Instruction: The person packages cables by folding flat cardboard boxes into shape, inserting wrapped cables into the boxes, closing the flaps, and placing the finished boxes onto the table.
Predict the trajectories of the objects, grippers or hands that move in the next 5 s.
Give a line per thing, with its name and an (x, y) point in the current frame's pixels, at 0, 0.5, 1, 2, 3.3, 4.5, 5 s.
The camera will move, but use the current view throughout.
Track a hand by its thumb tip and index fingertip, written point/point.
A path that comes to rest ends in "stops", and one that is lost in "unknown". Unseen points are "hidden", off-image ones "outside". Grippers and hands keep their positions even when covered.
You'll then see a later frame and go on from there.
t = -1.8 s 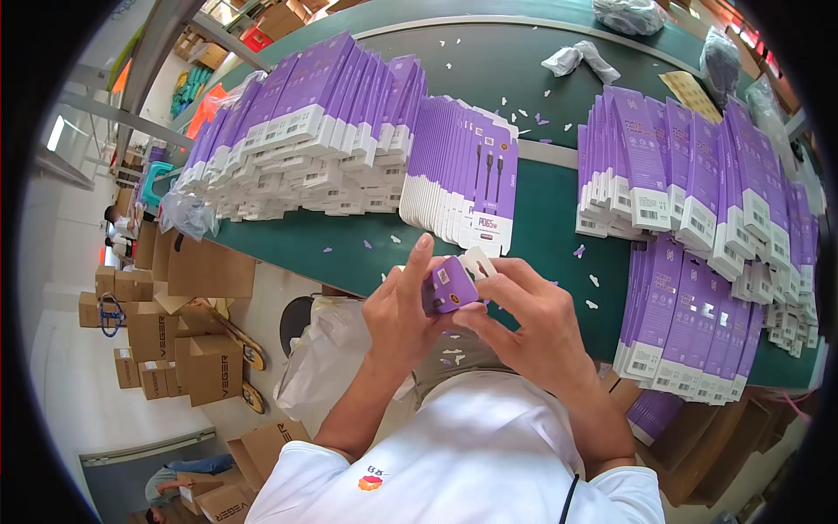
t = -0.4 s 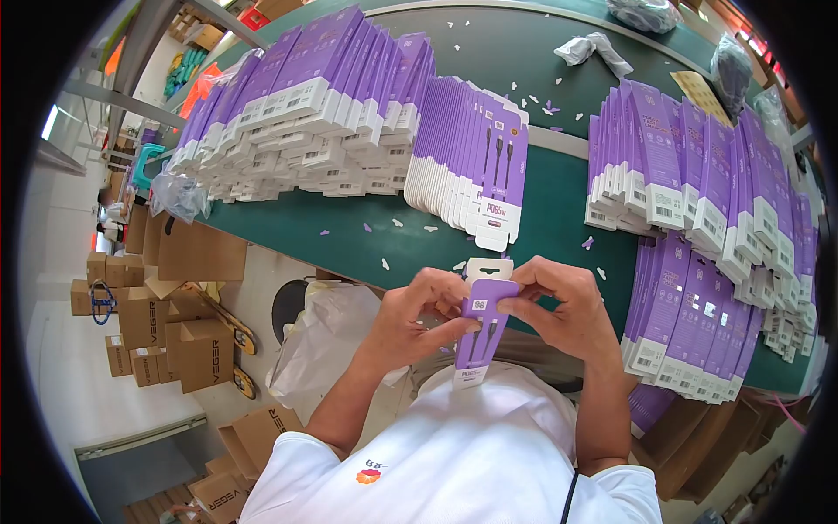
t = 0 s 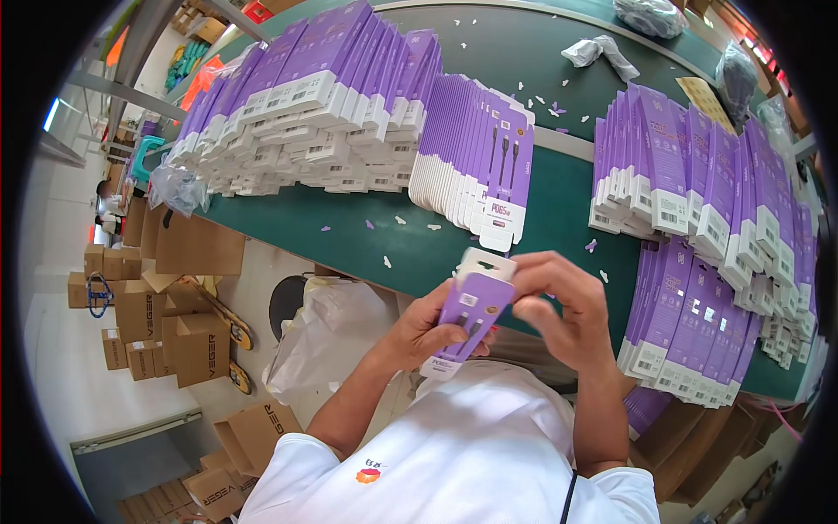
purple and white cable box: (469, 314) (484, 324) (483, 332) (463, 360) (474, 364) (497, 314) (492, 311)
left hand: (461, 332)/(483, 290) (459, 350)/(490, 324) (469, 347)/(489, 337) (447, 337)/(491, 352) (471, 353)/(481, 312) (484, 338)/(485, 303) (481, 336)/(469, 290)
right hand: (512, 297)/(520, 280) (512, 294)/(515, 269) (508, 308)/(517, 298) (496, 382)/(497, 334) (518, 315)/(511, 300) (520, 302)/(516, 304) (496, 319)/(516, 303)

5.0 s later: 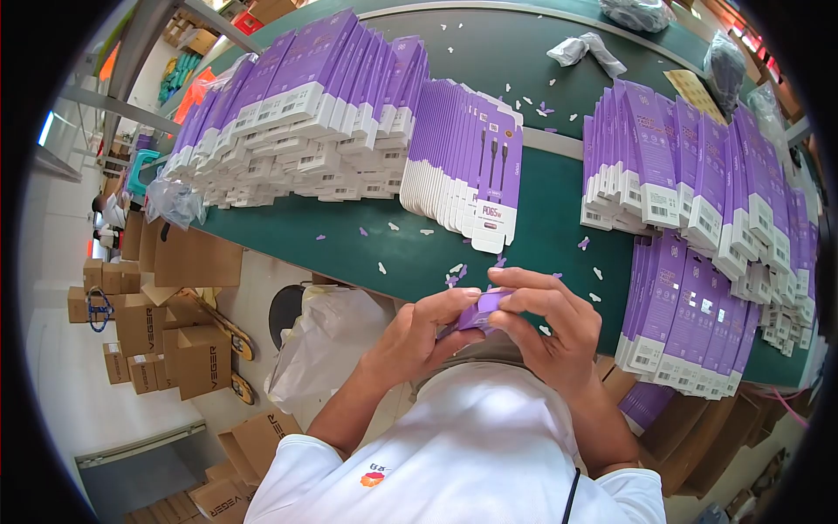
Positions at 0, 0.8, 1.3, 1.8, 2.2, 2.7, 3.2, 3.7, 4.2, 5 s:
purple and white cable box: (484, 312) (471, 314) (423, 305) (350, 261) (364, 263) (348, 256) (421, 278) (468, 301) (478, 308) (468, 315)
cable in pale wrapper: (567, 51) (567, 51) (567, 51) (567, 51) (565, 49) (457, 95) (460, 276) (547, 234) hidden hidden
left hand: (476, 338)/(461, 292) (466, 339)/(449, 294) (418, 282)/(402, 243) (372, 288)/(376, 258) (371, 282)/(386, 258) (351, 278)/(385, 254) (410, 276)/(445, 263) (459, 314)/(474, 296) (468, 314)/(481, 303) (469, 304)/(452, 253)
right hand: (487, 319)/(507, 303) (475, 321)/(494, 306) (439, 302)/(448, 245) (435, 140)/(440, 140) (558, 62)/(578, 43) (479, 56)/(478, 57) (463, 292)/(457, 247) (543, 235)/(578, 193) (501, 284)/(510, 271) (497, 286)/(500, 266)

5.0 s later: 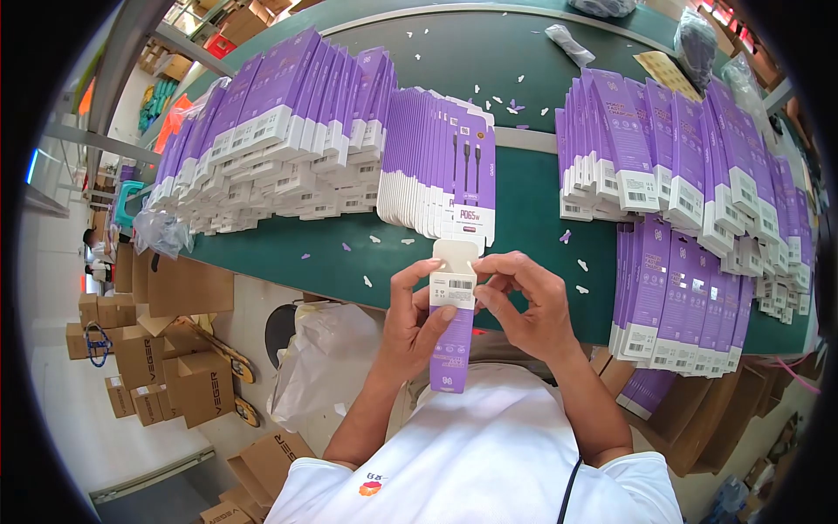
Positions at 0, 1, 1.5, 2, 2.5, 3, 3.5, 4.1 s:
purple and white cable box: (452, 321) (457, 341) (450, 347) (436, 298) (243, 163) (199, 128) stops
purple and white cable box: (473, 173) (473, 173) (473, 173) (473, 173) (473, 173) (476, 180) (407, 262) (433, 271)
left hand: (454, 309)/(432, 261) (468, 328)/(453, 288) (464, 331)/(449, 278) (429, 304)/(385, 260) (258, 239)/(231, 201) (218, 142)/(186, 123) (359, 278)/(414, 200) (419, 243)/(448, 237)
right hand: (479, 289)/(479, 269) (480, 288)/(476, 280) (472, 310)/(472, 293) (476, 285)/(482, 259) (377, 306)/(362, 240) (462, 255)/(476, 201) (513, 291)/(496, 266) (444, 323)/(456, 314)

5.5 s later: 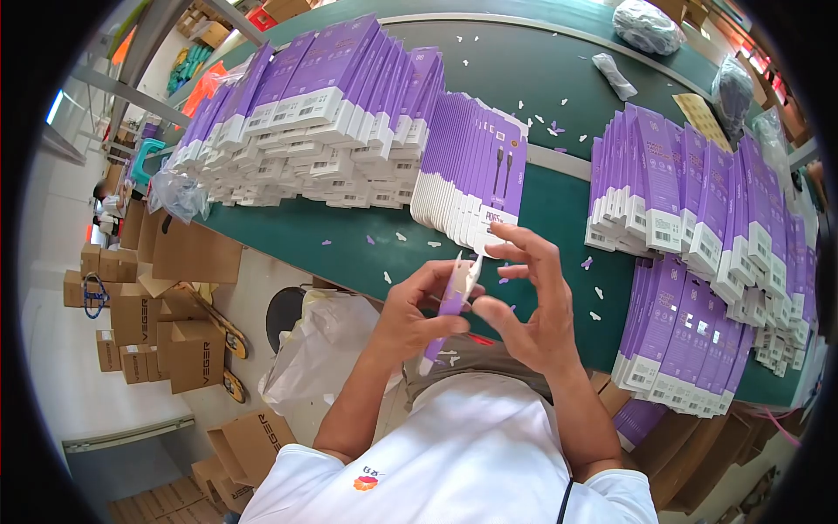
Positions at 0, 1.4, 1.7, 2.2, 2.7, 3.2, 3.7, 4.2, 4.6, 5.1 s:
purple and white cable box: (449, 308) (458, 343) (454, 343) (479, 326) (475, 347) (474, 354) (445, 369) (452, 354) (456, 330) (477, 320)
left hand: (472, 322)/(463, 265) (447, 334)/(454, 288) (444, 329)/(451, 289) (469, 335)/(471, 303) (466, 356)/(472, 329) (464, 360)/(461, 325) (452, 364)/(460, 334) (450, 352)/(460, 322) (450, 325)/(451, 298) (467, 339)/(466, 311)
right hand: (474, 298)/(491, 249) (486, 316)/(483, 295) (485, 314)/(487, 301) (525, 288)/(533, 261) (512, 321)/(497, 317) (501, 335)/(495, 327) (509, 361)/(482, 358) (496, 343)/(481, 337) (492, 320)/(486, 312) (497, 306)/(493, 305)

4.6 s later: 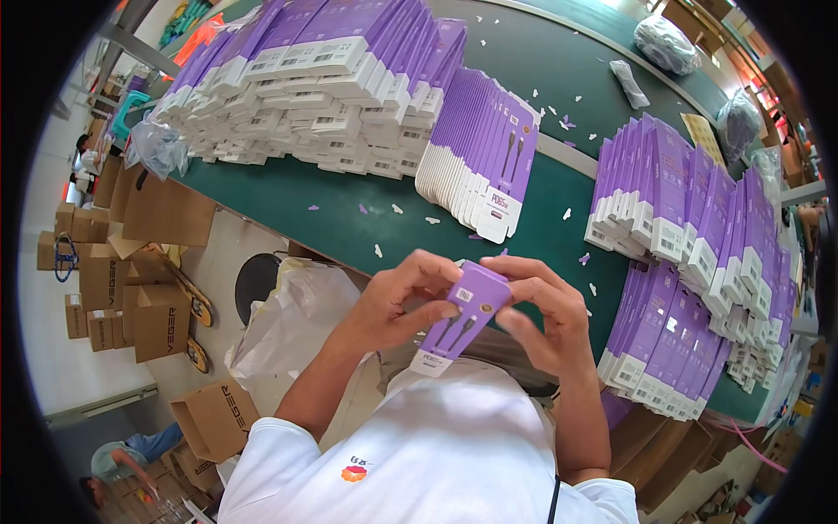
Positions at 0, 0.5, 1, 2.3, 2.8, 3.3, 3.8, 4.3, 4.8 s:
purple and white cable box: (462, 314) (487, 306) (480, 305) (351, 248) (353, 271) (370, 232) (433, 265) (495, 309) (498, 307)
cable in pale wrapper: (628, 84) (628, 84) (628, 84) (591, 45) (607, 69) (480, 203) (491, 298) (564, 249) (545, 262)
left hand: (452, 308)/(456, 280) (470, 324)/(478, 295) (470, 323)/(470, 284) (384, 268)/(390, 228) (381, 270)/(393, 241) (369, 258)/(424, 251) (432, 276)/(466, 285) (486, 346)/(489, 317) (489, 327)/(491, 316)
right hand: (502, 307)/(497, 298) (509, 293)/(503, 292) (494, 297)/(508, 289) (563, 30)/(590, 31) (594, 72)/(610, 66) (469, 170)/(455, 154) (480, 311)/(486, 267) (561, 236)/(572, 235) (559, 259)/(564, 251)

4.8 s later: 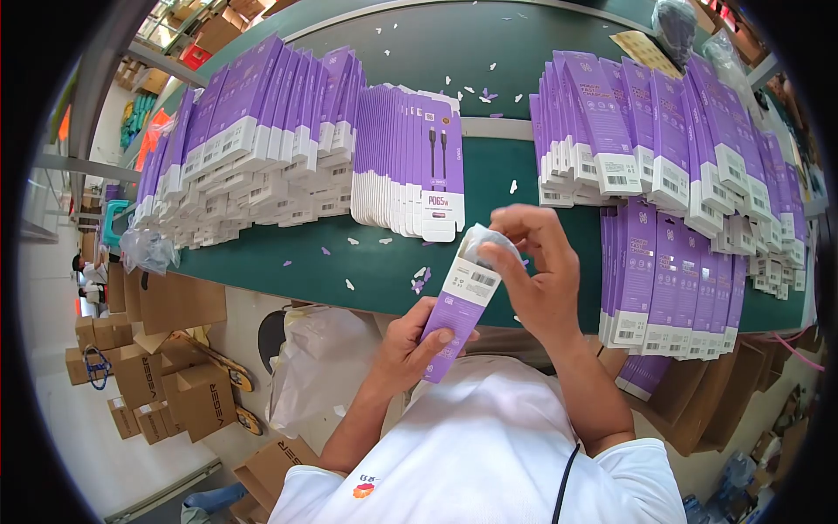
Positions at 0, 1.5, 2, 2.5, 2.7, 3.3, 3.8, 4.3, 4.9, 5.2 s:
purple and white cable box: (458, 305) (449, 325) (452, 337) (451, 342) (447, 349) (398, 285) (184, 149) (199, 120) stops
purple and white cable box: (439, 164) (439, 164) (439, 164) (439, 164) (439, 164) (439, 164) (439, 164) (445, 160) (391, 266) (384, 280)
left hand: (451, 328)/(457, 315) (448, 313)/(434, 271) (456, 325)/(443, 280) (460, 332)/(439, 268) (457, 332)/(445, 274) (414, 319)/(351, 280) (208, 188)/(169, 160) (271, 174)/(228, 138) (389, 262)/(406, 220) (380, 295)/(407, 246)
right hand: (484, 243)/(492, 232) (471, 289)/(478, 253) (477, 283)/(477, 277) (473, 304)/(467, 289) (468, 307)/(464, 291) (463, 296)/(469, 259) (391, 276)/(392, 198) (458, 238)/(458, 195) (447, 315)/(440, 275) (434, 328)/(435, 288)

